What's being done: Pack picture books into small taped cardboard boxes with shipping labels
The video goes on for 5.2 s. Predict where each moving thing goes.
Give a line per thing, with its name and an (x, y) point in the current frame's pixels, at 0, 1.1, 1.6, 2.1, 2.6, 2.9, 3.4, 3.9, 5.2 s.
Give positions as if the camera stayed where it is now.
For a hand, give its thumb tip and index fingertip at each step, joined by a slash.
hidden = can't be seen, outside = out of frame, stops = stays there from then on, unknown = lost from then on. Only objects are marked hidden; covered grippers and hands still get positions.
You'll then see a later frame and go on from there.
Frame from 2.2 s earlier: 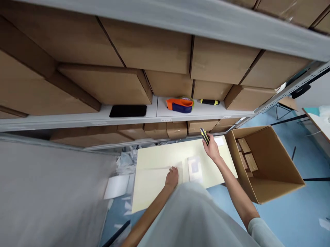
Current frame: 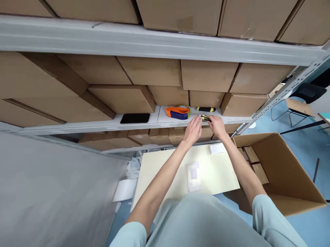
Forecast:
small plastic-wrapped picture book: (194, 176) (196, 175) (187, 169) (154, 166) (157, 167) (156, 167) stops
left hand: (199, 128)/(203, 119) (193, 186)/(192, 181) (181, 169)/(187, 172) (144, 171)/(147, 168) (147, 173)/(148, 173) (144, 171)/(146, 171) (140, 179)/(142, 179) (152, 188)/(154, 189) unknown
right hand: (208, 123)/(206, 119) (199, 176)/(201, 177) (189, 171)/(189, 169) (153, 169)/(157, 168) (158, 169)/(161, 168) (160, 170)/(160, 169) (163, 174)/(164, 171) (165, 182)/(166, 182) unknown

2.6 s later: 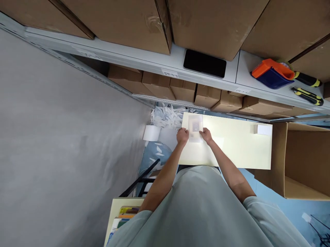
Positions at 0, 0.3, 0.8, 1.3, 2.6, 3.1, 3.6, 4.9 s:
left hand: (187, 131)/(187, 130) (186, 129)/(186, 129) (184, 136)/(186, 136) (201, 150)/(202, 151) unknown
right hand: (199, 131)/(200, 130) (199, 132)/(199, 131) (205, 138)/(205, 135) (214, 149)/(212, 147) unknown

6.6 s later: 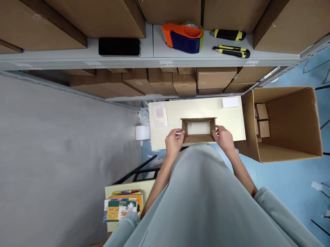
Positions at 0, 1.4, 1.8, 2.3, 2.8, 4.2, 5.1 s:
small cardboard box with white label: (199, 130) (198, 128) (201, 127) (206, 125) (203, 120) (200, 127) (198, 127)
left hand: (183, 131)/(183, 131) (187, 129)/(185, 124) (190, 126)/(186, 124) (195, 123)/(192, 122) (190, 119)/(188, 117) (190, 128)/(188, 127) (152, 121)/(151, 119)
right hand: (214, 131)/(214, 129) (213, 128)/(213, 125) (214, 124)/(216, 123) (220, 124)/(221, 123) (216, 121)/(217, 119) (214, 126)/(214, 125) (167, 118)/(167, 116)

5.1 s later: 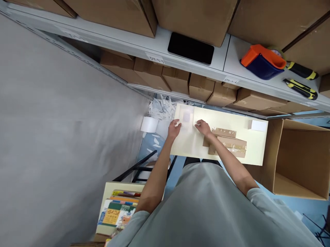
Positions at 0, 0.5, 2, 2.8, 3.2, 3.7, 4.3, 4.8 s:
orange and blue tape dispenser: (264, 62) (264, 62) (257, 63) (243, 140) (241, 159) (242, 163) (241, 165) (241, 152)
left hand: (180, 123)/(179, 121) (182, 124)/(182, 120) (255, 85)/(266, 72) (232, 140)/(227, 132) (242, 157)/(237, 152) (239, 160)/(233, 157) (229, 157)/(224, 156) (215, 145)/(212, 145)
right hand: (197, 125)/(197, 123) (188, 120)/(192, 120) (261, 72)/(265, 62) (243, 148)/(243, 144) (242, 169)/(244, 167) (240, 171)/(243, 168) (245, 174)/(247, 170) (245, 162)/(249, 159)

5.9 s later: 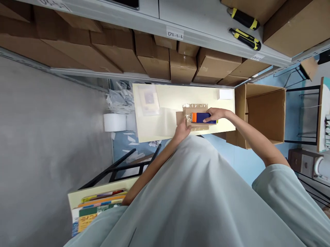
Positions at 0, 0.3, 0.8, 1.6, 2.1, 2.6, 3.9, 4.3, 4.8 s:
small cardboard box with white label: (195, 117) (196, 117) (199, 117) (202, 114) (202, 114) (204, 115) (209, 112) (208, 112) (205, 114)
orange and blue tape dispenser: (204, 118) (205, 119) (204, 118) (237, 111) (228, 114) hidden (195, 10) stops
left hand: (192, 125)/(188, 115) (198, 128)/(188, 108) (196, 124)/(189, 107) (197, 121)/(187, 107) (198, 122)/(187, 108) (200, 125)/(190, 109) (204, 64)/(201, 48) (190, 117)/(178, 113) unknown
right hand: (203, 125)/(206, 121) (203, 124)/(206, 121) (203, 122)/(207, 121) (243, 116)/(241, 117) (230, 117)/(232, 117) unknown

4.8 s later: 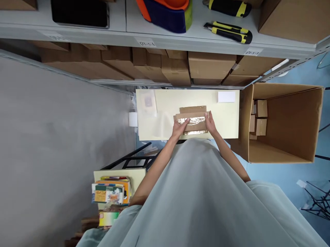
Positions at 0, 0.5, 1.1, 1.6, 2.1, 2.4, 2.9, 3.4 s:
small cardboard box with white label: (192, 121) (196, 118) (193, 120) (190, 112) (189, 118) (188, 118) (192, 120) (192, 121)

